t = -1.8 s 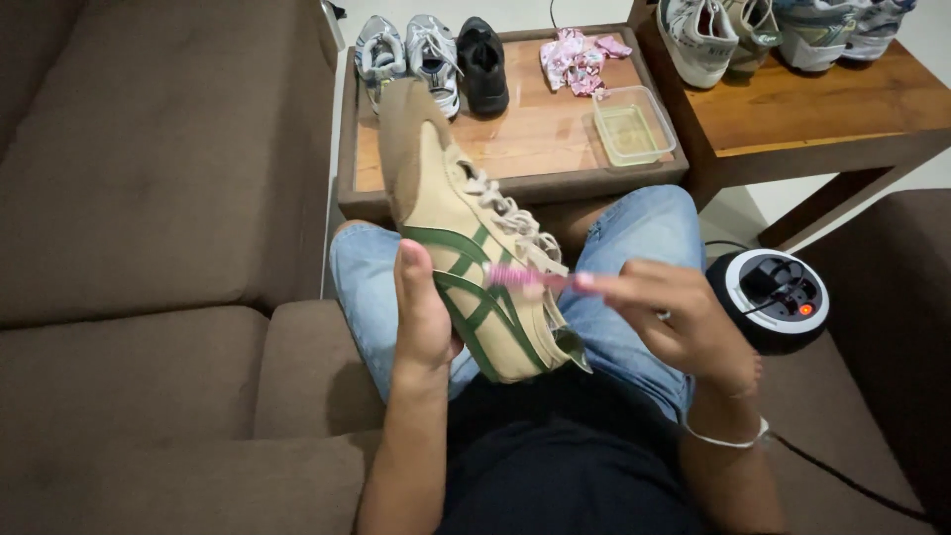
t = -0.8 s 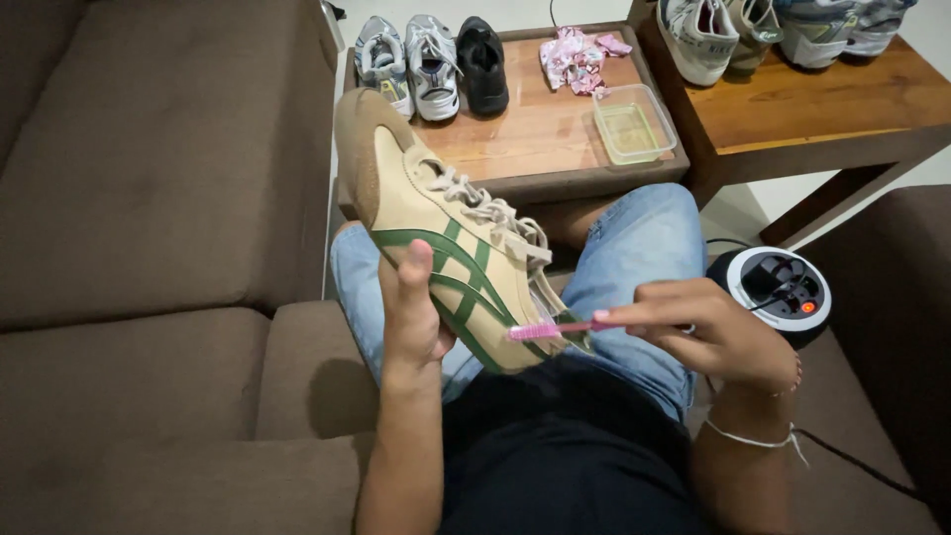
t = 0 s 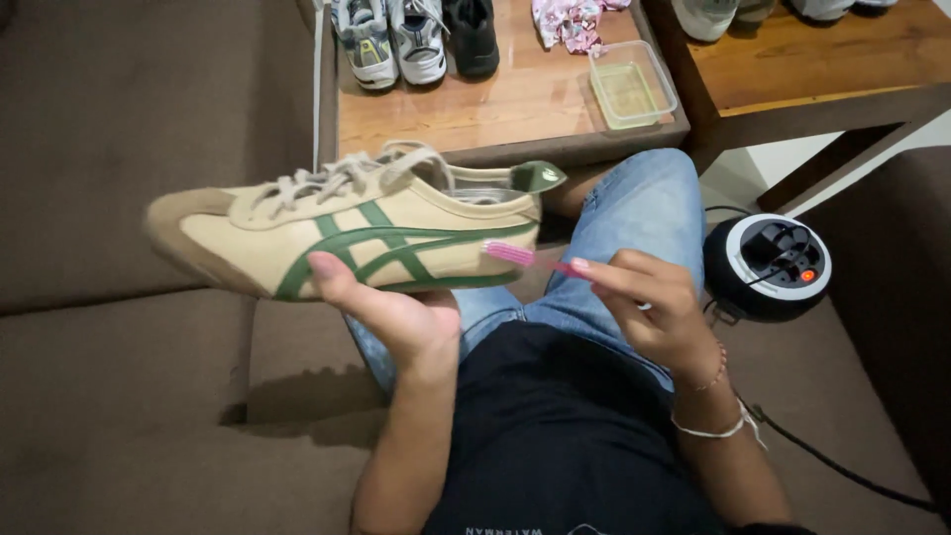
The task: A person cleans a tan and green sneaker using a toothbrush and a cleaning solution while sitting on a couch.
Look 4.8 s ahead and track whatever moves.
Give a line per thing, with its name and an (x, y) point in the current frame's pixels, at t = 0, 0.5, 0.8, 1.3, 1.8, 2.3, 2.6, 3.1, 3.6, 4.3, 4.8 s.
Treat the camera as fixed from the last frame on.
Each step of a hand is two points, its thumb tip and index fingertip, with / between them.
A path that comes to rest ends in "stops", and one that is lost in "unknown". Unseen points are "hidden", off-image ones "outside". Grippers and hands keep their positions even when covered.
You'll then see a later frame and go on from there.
tan and green sneaker: (357, 230) (361, 227) (370, 226) (362, 227) (371, 198) (437, 216) (463, 201) (492, 187) (513, 168) (518, 187) (544, 220)
pink toothbrush: (550, 263) (522, 278) (510, 291) (546, 285) (671, 139) (641, 112) (627, 91) (564, 161) (525, 205) (567, 234) (562, 267)
left hand: (287, 232)/(298, 199) (287, 222)/(299, 193) (287, 220)/(315, 194) (236, 226)/(296, 198) (266, 188)/(316, 177) (381, 198)/(444, 173) (457, 209)/(433, 178) (511, 209)/(432, 175) (502, 222)/(429, 146) (460, 191)/(494, 175) (510, 250)/(515, 157)
right hand: (594, 279)/(570, 265) (576, 290)/(548, 275) (573, 295)/(538, 287) (592, 294)/(568, 284) (680, 194)/(681, 160) (643, 135)/(637, 110) (624, 129)/(629, 93) (549, 255)/(569, 176) (546, 281)/(546, 215) (618, 258)/(586, 234) (623, 279)/(584, 265)

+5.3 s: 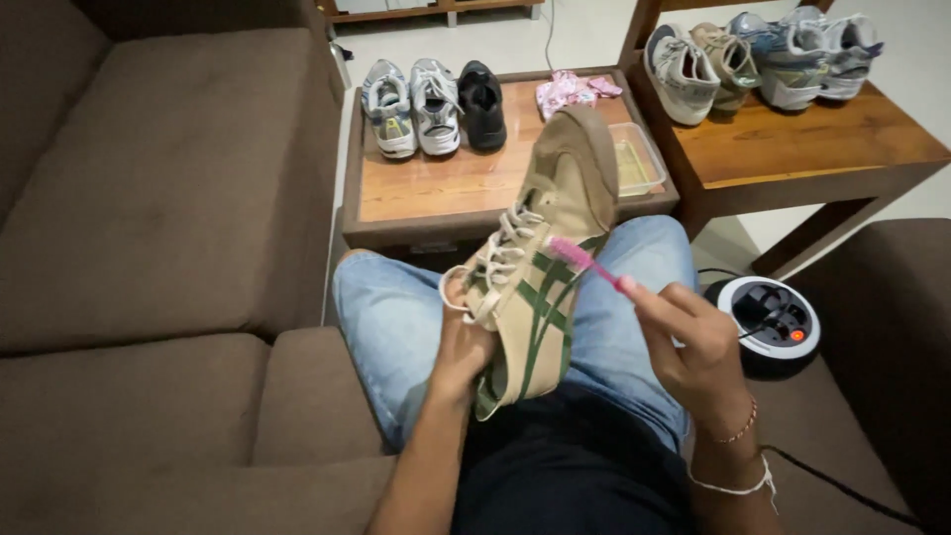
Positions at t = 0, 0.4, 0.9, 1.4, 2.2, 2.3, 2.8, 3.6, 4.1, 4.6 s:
tan and green sneaker: (542, 265) (511, 261) (523, 245) (513, 247) (509, 254) (509, 253) (528, 262) (526, 270) (508, 265) (506, 266)
pink toothbrush: (603, 273) (565, 319) (588, 283) (574, 288) (574, 287) (550, 335) (595, 259) (631, 227) (580, 300) (578, 276)
left hand: (512, 273)/(525, 247) (487, 272)/(496, 245) (494, 270)/(492, 250) (473, 260)/(478, 239) (479, 299)/(449, 260) (458, 290)/(446, 254) (521, 300)/(484, 216) (518, 297)/(481, 216) (497, 300)/(463, 218) (475, 278)/(455, 241)
right hand: (644, 306)/(619, 283) (613, 331)/(583, 318) (619, 315)/(597, 290) (612, 311)/(588, 292) (617, 306)/(589, 285) (604, 338)/(567, 332) (641, 288)/(610, 269) (659, 266)/(649, 233) (619, 310)/(597, 298) (609, 302)/(588, 294)

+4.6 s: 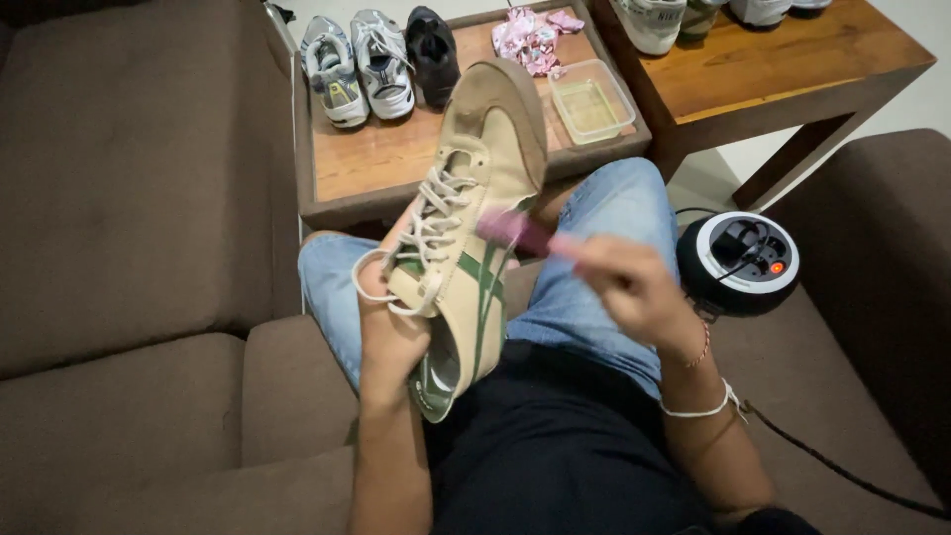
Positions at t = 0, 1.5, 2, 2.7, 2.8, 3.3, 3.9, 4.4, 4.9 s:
tan and green sneaker: (467, 238) (431, 232) (454, 239) (469, 239) (469, 237) (466, 238) (460, 241) (455, 233) (453, 233)
pink toothbrush: (542, 241) (575, 102) (501, 309) (551, 222) (541, 241) (583, 217) (539, 271) (541, 261) (513, 332)
left hand: (434, 254)/(408, 217) (414, 251)/(416, 240) (408, 276)/(422, 238) (461, 277)/(414, 184) (460, 272)/(414, 182) (449, 270)/(418, 197) (421, 277)/(435, 253) (414, 284)/(403, 247) (416, 266)/(412, 239)
right hand: (577, 264)/(553, 258) (594, 143)/(590, 116) (553, 301)/(524, 299) (591, 246)/(568, 225) (587, 258)/(567, 246) (609, 249)/(597, 221) (593, 297)/(577, 264) (579, 275)/(559, 249) (549, 326)/(519, 316)

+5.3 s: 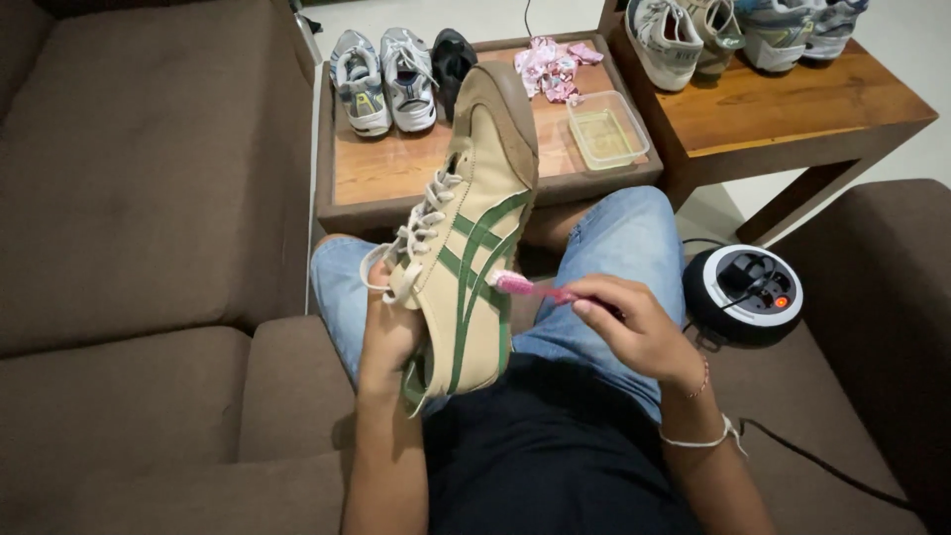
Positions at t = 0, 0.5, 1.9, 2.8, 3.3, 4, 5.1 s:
tan and green sneaker: (467, 238) (474, 243) (483, 247) (486, 249) (482, 245) (438, 254) (437, 276)
pink toothbrush: (547, 291) (547, 310) (538, 317) (580, 251) (567, 259) (622, 159) (617, 135)
left hand: (441, 269)/(443, 245) (447, 275)/(454, 248) (449, 281)/(462, 254) (452, 272)/(470, 248) (450, 276)/(468, 250) (429, 254)/(424, 246) (417, 278)/(397, 276)
right hand: (575, 298)/(550, 297) (565, 305)/(573, 328) (552, 313)/(549, 337) (597, 282)/(596, 241) (593, 291)/(579, 266) (630, 183)/(622, 153) (627, 163)/(616, 136)

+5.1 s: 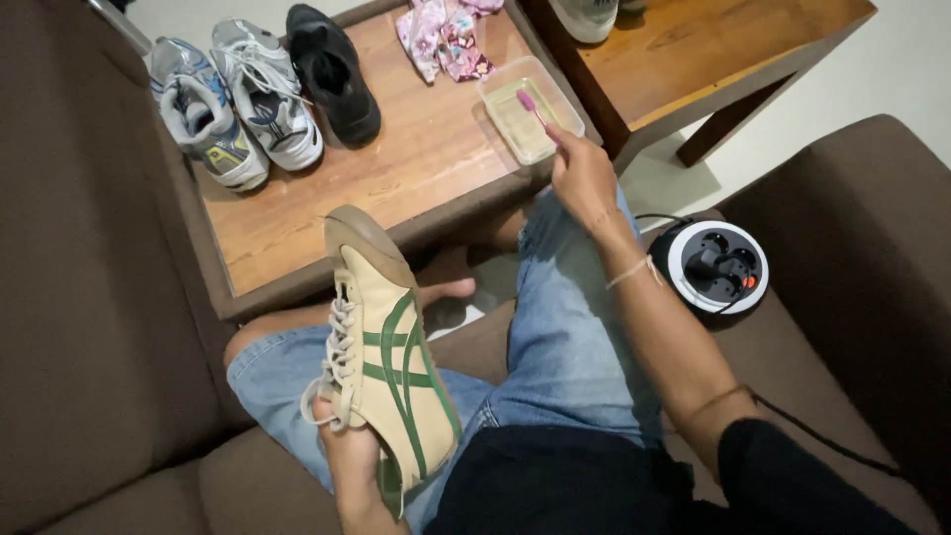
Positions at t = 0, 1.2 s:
tan and green sneaker: (386, 360) (429, 416)
pink toothbrush: (547, 125) (562, 407)
left hand: (365, 381)/(340, 370) (358, 487)/(376, 439)
right hand: (566, 158)/(546, 125) (615, 412)/(584, 417)

